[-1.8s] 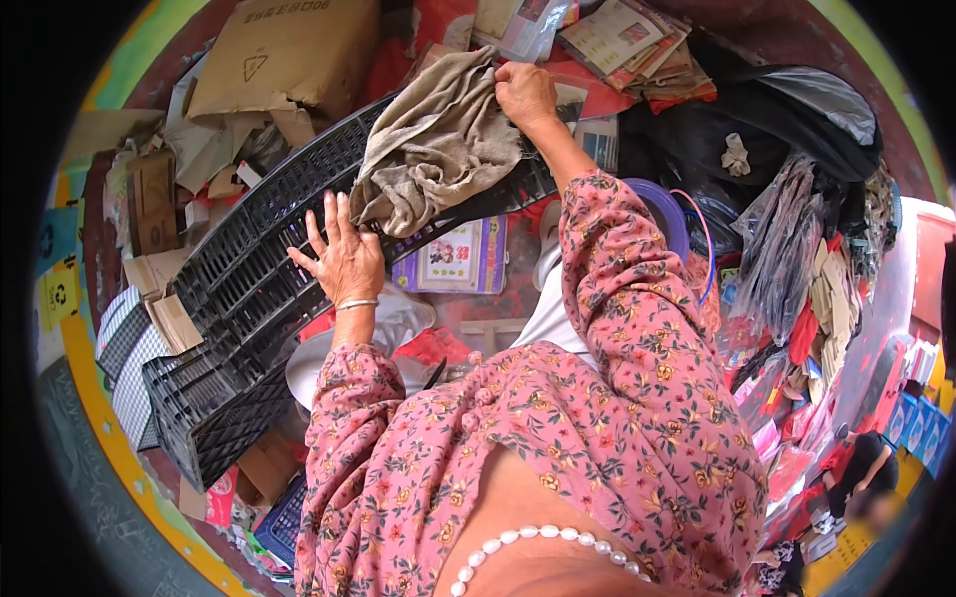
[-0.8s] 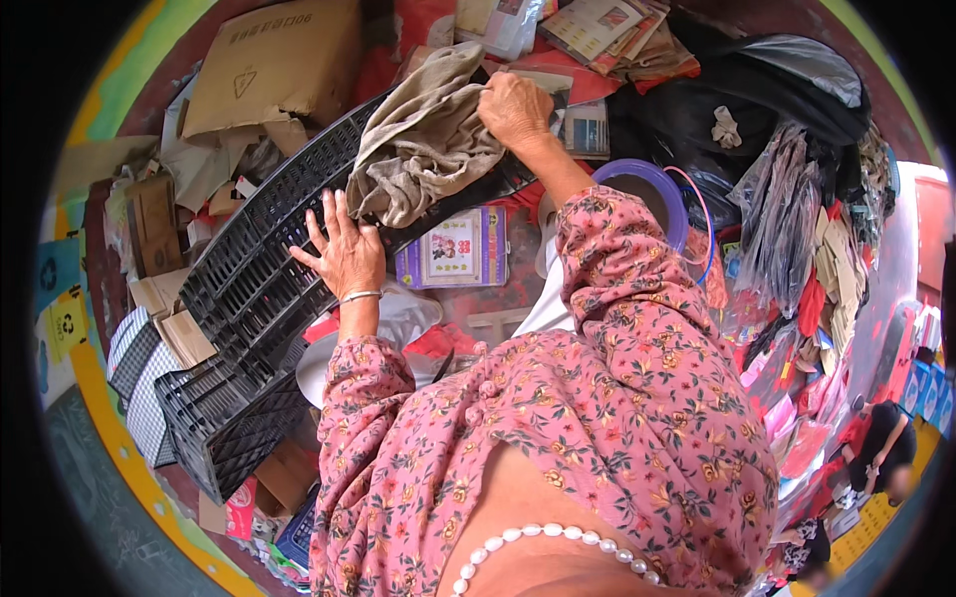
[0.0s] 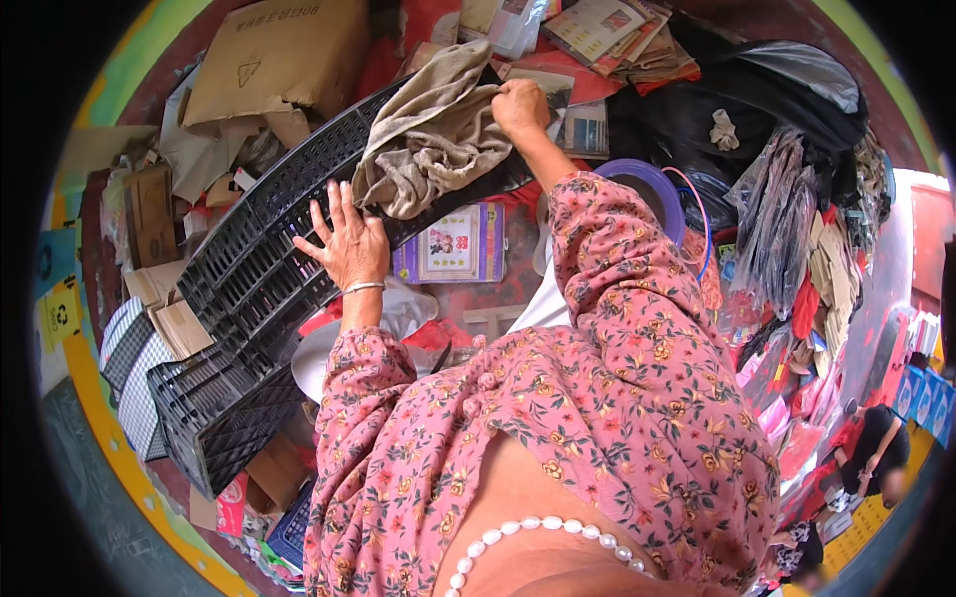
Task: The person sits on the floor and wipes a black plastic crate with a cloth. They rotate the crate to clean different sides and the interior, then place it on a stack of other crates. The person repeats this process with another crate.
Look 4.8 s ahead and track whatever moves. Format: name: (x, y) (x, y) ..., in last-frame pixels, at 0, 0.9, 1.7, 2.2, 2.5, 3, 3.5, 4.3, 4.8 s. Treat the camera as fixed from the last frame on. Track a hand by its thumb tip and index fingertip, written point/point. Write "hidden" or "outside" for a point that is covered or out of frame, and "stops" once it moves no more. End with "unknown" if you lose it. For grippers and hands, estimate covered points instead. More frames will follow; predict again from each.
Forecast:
black plastic crate: (329, 206) hidden (334, 201) (342, 189) (342, 195) (358, 189) (340, 202) (347, 194) (352, 190)
beige cloth: (433, 134) (424, 144) (407, 143) (427, 129) (434, 139) (385, 170) (447, 157) (445, 165) (436, 167)
right hand: (500, 98)/(501, 95) (458, 67)/(465, 59) (405, 140)/(416, 113) (505, 109)/(514, 107) (518, 131)/(522, 131) (411, 173)/(420, 169) (520, 157)/(539, 146) (506, 169)/(507, 163) (497, 157)/(497, 147)

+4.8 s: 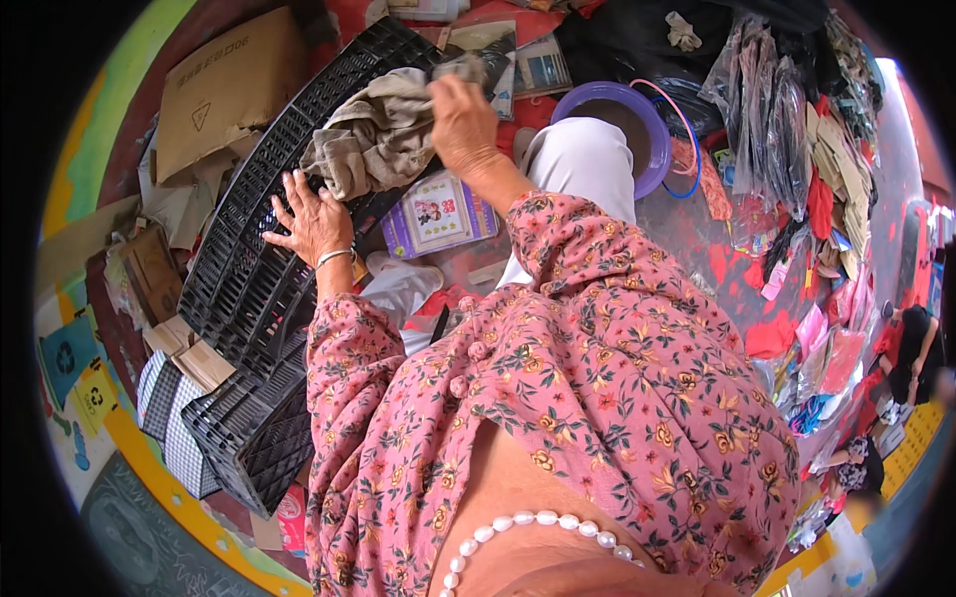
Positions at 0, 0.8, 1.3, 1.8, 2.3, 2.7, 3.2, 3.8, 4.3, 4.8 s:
black plastic crate: (314, 179) (308, 182) (300, 179) (298, 191) (302, 199) (303, 205) (282, 224) (312, 198) (288, 218) (274, 234)
beige cloth: (381, 131) (352, 148) (379, 137) (362, 139) (362, 140) (381, 122) (390, 114) (350, 122) (344, 121) (363, 92)
left hand: (321, 191)/(299, 170) (325, 197)/(300, 175) (322, 194)/(296, 174) (327, 201)/(303, 181) (328, 202)/(303, 179) (337, 197)/(308, 171) (334, 194)/(308, 175) (338, 185)/(310, 161) (304, 232)/(261, 209) (250, 327)/(241, 345)
right hand: (438, 105)/(435, 96) (380, 149)/(373, 144) (457, 125)/(455, 111) (401, 71)/(383, 64) (390, 80)/(378, 81) (401, 37)/(379, 30) (404, 35)/(389, 32) (357, 150)/(329, 141) (335, 149)/(318, 127) (350, 85)/(335, 74)

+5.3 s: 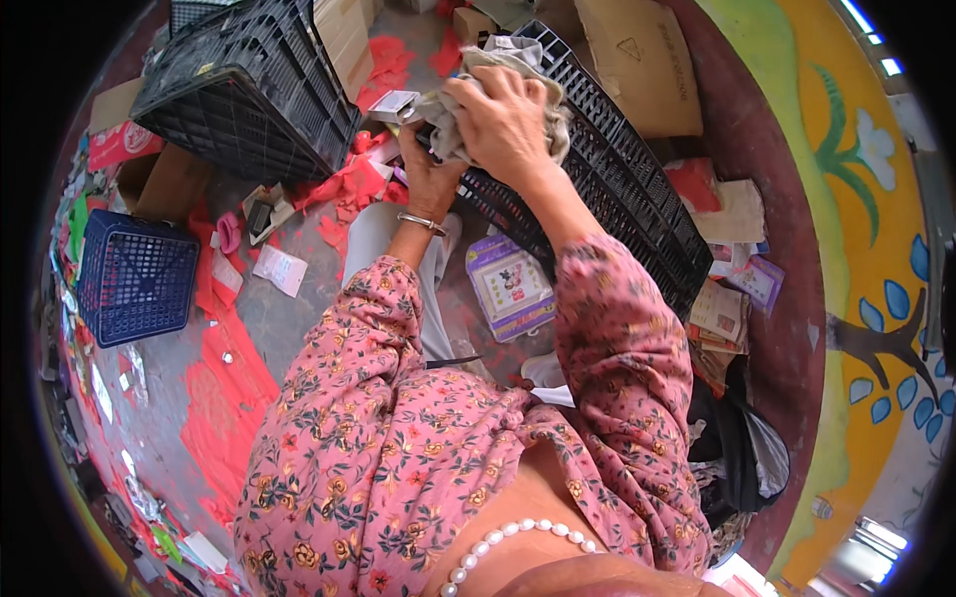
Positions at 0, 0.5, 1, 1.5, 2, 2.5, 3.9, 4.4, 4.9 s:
black plastic crate: (575, 172) (557, 172) (572, 176) (579, 181) (588, 192) (583, 191) (574, 191) (577, 196) (559, 185)
beige cloth: (493, 104) (604, 94) (598, 173) (610, 149) (579, 146) (587, 143) (575, 185) (635, 213) (654, 226)
left hand: (470, 151)/(435, 118) (470, 153)/(434, 126) (478, 148)/(444, 125) (486, 136)/(450, 113) (492, 138)/(461, 115) (504, 137)/(470, 111) (455, 144)/(424, 124) (474, 111)/(448, 91) (441, 97)/(422, 98)
right hand: (465, 109)/(454, 87) (616, 54)/(626, 42) (604, 145)/(608, 130) (550, 71)/(547, 76) (502, 87)/(518, 76) (502, 82)/(523, 70) (577, 170)/(583, 146) (649, 212)/(657, 204) (653, 244)/(655, 245)

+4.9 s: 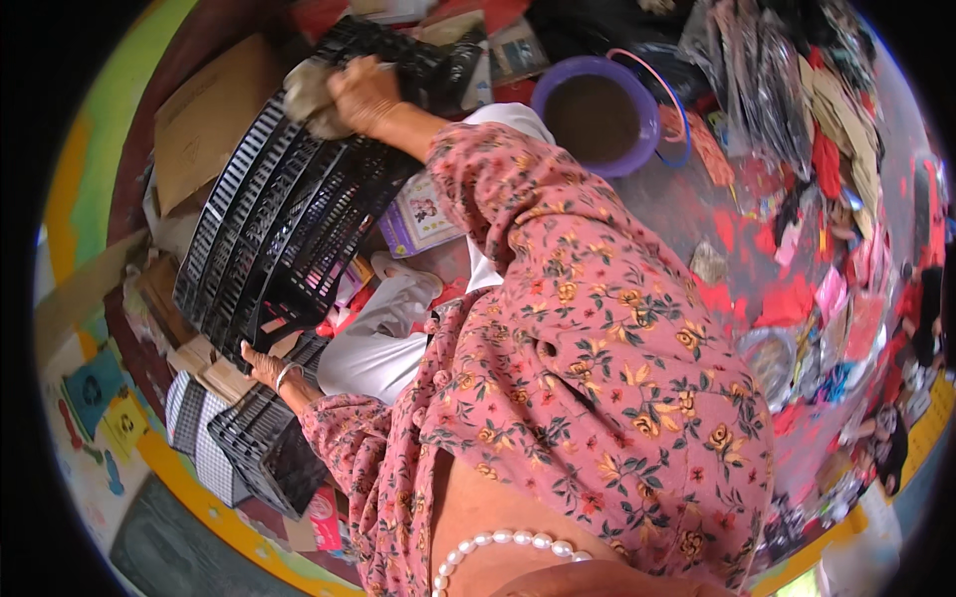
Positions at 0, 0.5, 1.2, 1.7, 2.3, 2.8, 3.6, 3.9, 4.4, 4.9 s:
black plastic crate: (311, 187) (308, 193) (299, 202) (286, 204) (263, 182) (279, 166) (226, 148) (176, 202) (199, 208) (234, 202)
beige cloth: (314, 99) (312, 130) (470, 29) (374, 103) (375, 168) (400, 77) (258, 140) (207, 234) (236, 228) (228, 203)
left hand: (240, 339)/(250, 339) (251, 331)/(257, 347) (259, 318)/(233, 368) (300, 181)/(288, 156) (190, 210)/(189, 197) (160, 181)/(161, 170) (193, 281)/(166, 281) (143, 374)/(127, 368) (128, 318)/(128, 301) (241, 311)/(210, 330)
right hand: (337, 92)/(342, 85) (319, 122)/(311, 117) outside (381, 62)/(370, 73) (368, 121)/(357, 132) (434, 44)/(388, 58) (239, 65)/(222, 97) (175, 171)/(170, 177) (200, 173)/(191, 178) (181, 155)/(190, 166)

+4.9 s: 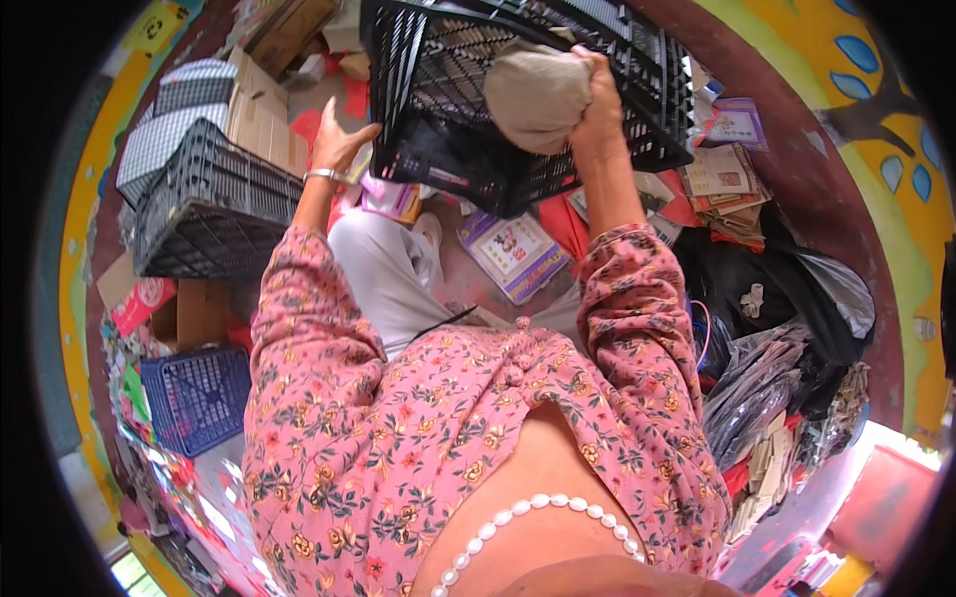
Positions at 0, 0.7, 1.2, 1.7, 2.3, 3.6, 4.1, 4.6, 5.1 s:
black plastic crate: (515, 93) (525, 112) (491, 115) (479, 142) (481, 138) (458, 146) (466, 152) (451, 149) (453, 164)
beige cloth: (536, 97) (483, 67) (452, 52) (677, 146) (612, 191) (593, 195) (547, 18) (401, 69) (563, 109)
left hand: (376, 122)/(333, 92) (416, 102)/(405, 98) (430, 179)/(422, 172) (403, 167)/(399, 167) (413, 204)/(412, 210) (406, 217)/(403, 219) (412, 224)/(407, 224) (413, 218)/(412, 221) (395, 225)/(390, 221)
right hand: (579, 46)/(568, 55) outside outside/(451, 4) (714, 129)/(694, 119) (608, 158)/(616, 150) (586, 160)/(591, 162) outside (404, 49)/(405, 48) (578, 82)/(572, 85)

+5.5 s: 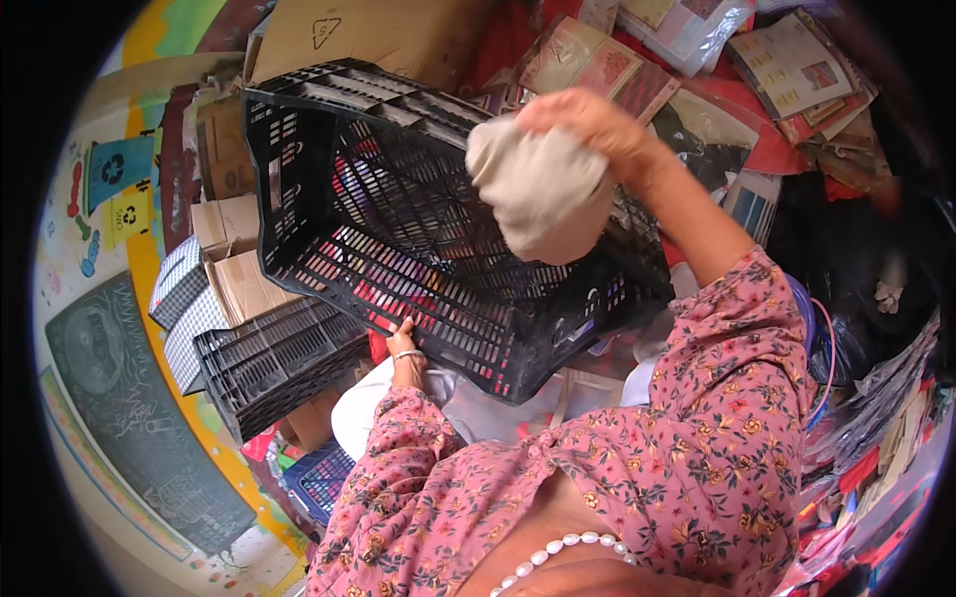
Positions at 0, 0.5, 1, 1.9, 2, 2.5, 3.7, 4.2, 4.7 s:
black plastic crate: (436, 227) (432, 236) (440, 231) (451, 244) (450, 246) (400, 265) (523, 130) (551, 142) (538, 132)
beige cloth: (541, 187) (592, 134) (700, 235) (659, 268) (653, 278) (712, 309) (815, 193) (839, 363) (813, 368)
left hand: (409, 316)/(405, 316) (408, 313)/(404, 320) (391, 321)/(392, 323) (361, 113)/(358, 108) (343, 137)/(337, 133) (205, 316)/(200, 307) (468, 116)/(462, 102) (477, 136)/(490, 133) (483, 138)/(500, 144)
right hand: (543, 119)/(528, 123) (606, 71)/(588, 76) (684, 178)/(683, 186) (631, 210)/(624, 224) (632, 220)/(626, 232) (677, 215)/(652, 248) (846, 135)/(835, 137) (880, 359)/(873, 343) (847, 381)/(838, 358)

